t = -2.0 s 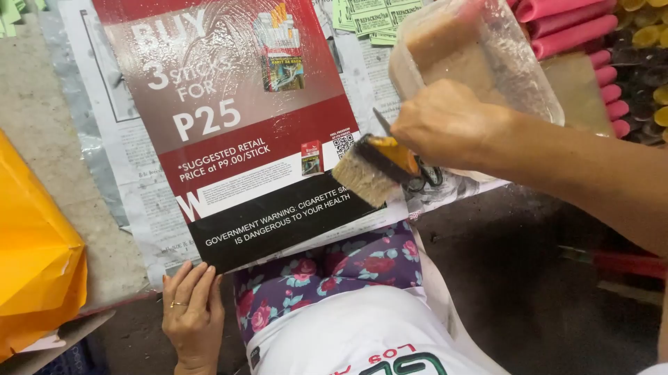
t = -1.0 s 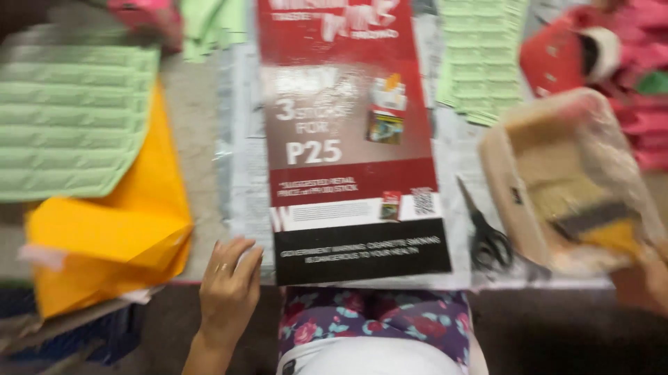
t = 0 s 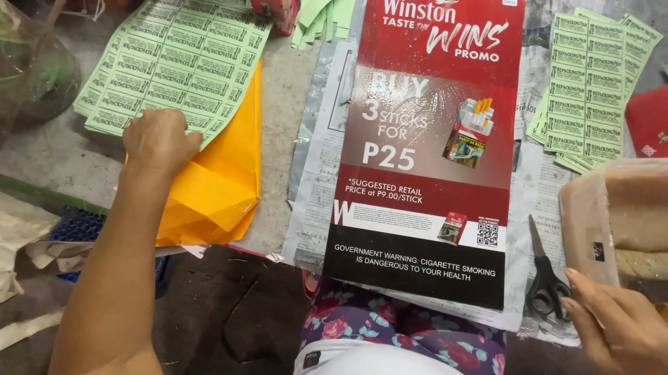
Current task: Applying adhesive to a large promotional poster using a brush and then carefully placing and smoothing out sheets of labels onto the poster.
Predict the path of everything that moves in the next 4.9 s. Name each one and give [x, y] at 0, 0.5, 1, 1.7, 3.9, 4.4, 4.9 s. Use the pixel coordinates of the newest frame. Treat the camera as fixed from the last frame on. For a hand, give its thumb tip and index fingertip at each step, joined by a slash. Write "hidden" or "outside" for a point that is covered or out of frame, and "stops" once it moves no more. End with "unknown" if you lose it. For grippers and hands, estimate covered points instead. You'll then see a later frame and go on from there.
wide green label sheet: [179, 65] [180, 59] [174, 54] [175, 54] [254, 95] [426, 86] [446, 29]
left hand: [195, 136]/[176, 150] [161, 129]/[164, 132] [178, 108]/[142, 135] [153, 119]/[149, 110] [105, 186]/[77, 130] [359, 99]/[353, 88] [374, 41]/[364, 28]
right hand: [570, 300]/[571, 273] [560, 298]/[560, 271] [543, 295]/[542, 266] [533, 299]/[531, 268] [387, 101]/[384, 91] [513, 88]/[527, 75] [519, 31]/[529, 14]

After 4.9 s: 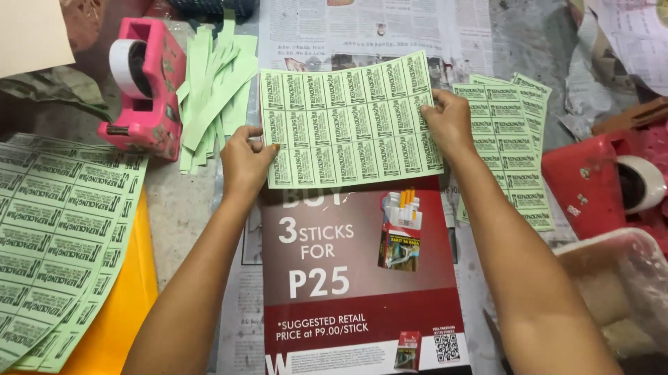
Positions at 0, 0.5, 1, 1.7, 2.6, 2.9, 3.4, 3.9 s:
wide green label sheet: [47, 245] [47, 245] [47, 245] [47, 245] [47, 245] [47, 245] [47, 245] [42, 221]
left hand: [275, 148]/[261, 134] [280, 129]/[250, 104] [337, 134]/[316, 97] [336, 138]/[315, 101] [336, 139]/[315, 101] [333, 149]/[313, 100] [279, 181]/[284, 142] [62, 248]/[46, 259]
right hand: [424, 109]/[429, 91] [414, 95]/[433, 71] [342, 106]/[348, 77] [340, 111]/[348, 81] [344, 109]/[357, 78] [372, 117]/[378, 87] [425, 177]/[414, 135] [485, 335]/[461, 283]

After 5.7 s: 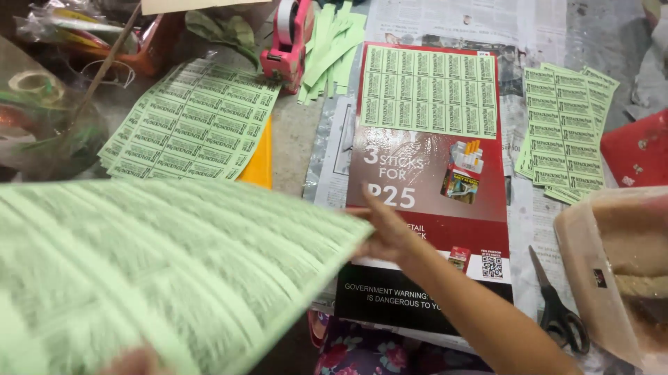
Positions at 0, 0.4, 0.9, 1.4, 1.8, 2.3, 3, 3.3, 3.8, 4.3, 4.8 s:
wide green label sheet: [157, 266] [240, 290] [382, 224] [417, 220] [426, 181] [425, 180] [424, 181] [423, 181] [423, 180] [426, 177] [425, 182]
left hand: [120, 311]/[114, 342] [101, 321]/[110, 331] [311, 239]/[315, 233] [345, 220]/[343, 224] [358, 181]/[355, 184] [381, 160]/[372, 145] [419, 170]/[404, 142] [411, 181]/[391, 152] [412, 183]/[392, 152] [404, 174]/[376, 140] [362, 227]/[367, 175]
right hand: [362, 188]/[323, 222] [364, 225]/[343, 200] [488, 201]/[482, 184] [506, 231]/[515, 211] [502, 192]/[513, 170] [489, 179]/[499, 161] [446, 178]/[455, 154] [436, 186]/[447, 159] stops

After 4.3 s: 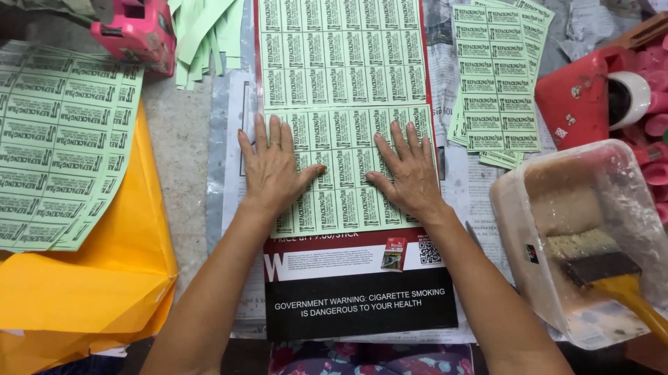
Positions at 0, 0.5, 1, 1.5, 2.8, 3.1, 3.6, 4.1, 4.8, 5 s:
wide green label sheet: [350, 167] [356, 204] stops
narrow green label sheet: [496, 76] [496, 76] [496, 76] [492, 79] [424, 210] [326, 161] [348, 238] [356, 282] stops
left hand: [325, 165]/[287, 126] [287, 235]/[283, 172] [277, 238]/[278, 174] [270, 274]/[260, 217] [400, 219]/[408, 192] [337, 222]/[333, 205] [237, 255]/[226, 240] [271, 302]/[267, 295] [318, 289]/[308, 267] [336, 299]/[312, 258]
right hand: [365, 175]/[374, 137] [365, 176]/[375, 139] [414, 227]/[392, 169] [475, 160]/[481, 147] [431, 345]/[401, 325] [462, 290]/[472, 238] [440, 277]/[439, 268] [445, 294]/[453, 269] [406, 279]/[408, 254] [379, 290]/[388, 252]

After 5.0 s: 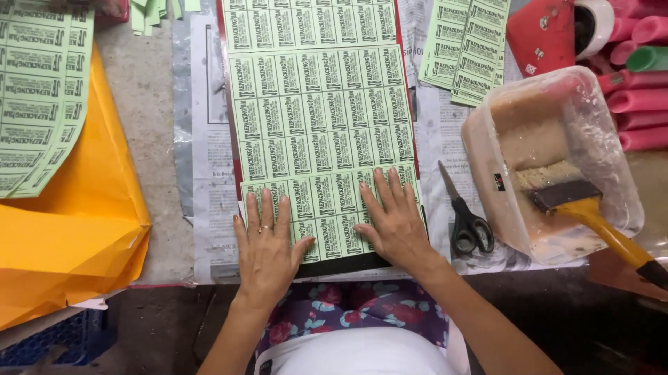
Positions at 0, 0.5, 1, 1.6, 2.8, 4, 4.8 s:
left hand: [312, 236]/[285, 198] [318, 244]/[291, 206] [316, 242]/[289, 203] [316, 244]/[290, 204] [258, 266]/[258, 205] [235, 264]/[220, 223] [242, 304]/[241, 281]
right hand: [353, 225]/[361, 188] [357, 232]/[362, 191] [355, 232]/[361, 191] [353, 233]/[361, 192] [297, 259]/[281, 222] [427, 261]/[426, 236] [426, 265]/[420, 235]

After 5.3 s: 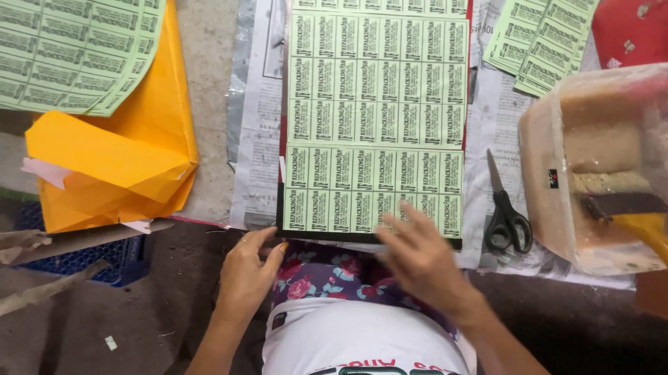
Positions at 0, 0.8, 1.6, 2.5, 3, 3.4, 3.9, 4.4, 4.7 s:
yellow-handled paintbrush: [637, 223] [637, 223] [637, 223] [637, 223] [637, 223] [648, 224] [662, 210] outside outside
red Winston promo poster: [378, 57] [372, 58] [379, 55] [76, 125] hidden hidden hidden hidden hidden
left hand: [280, 246]/[276, 227] [288, 216]/[291, 206] [295, 120]/[317, 125] [27, 207]/outside unknown
right hand: [377, 252]/[377, 227] [311, 230]/[303, 200] [378, 283]/[367, 255] [387, 239]/[373, 217] [382, 242]/[372, 204] [638, 253]/outside outside outside outside

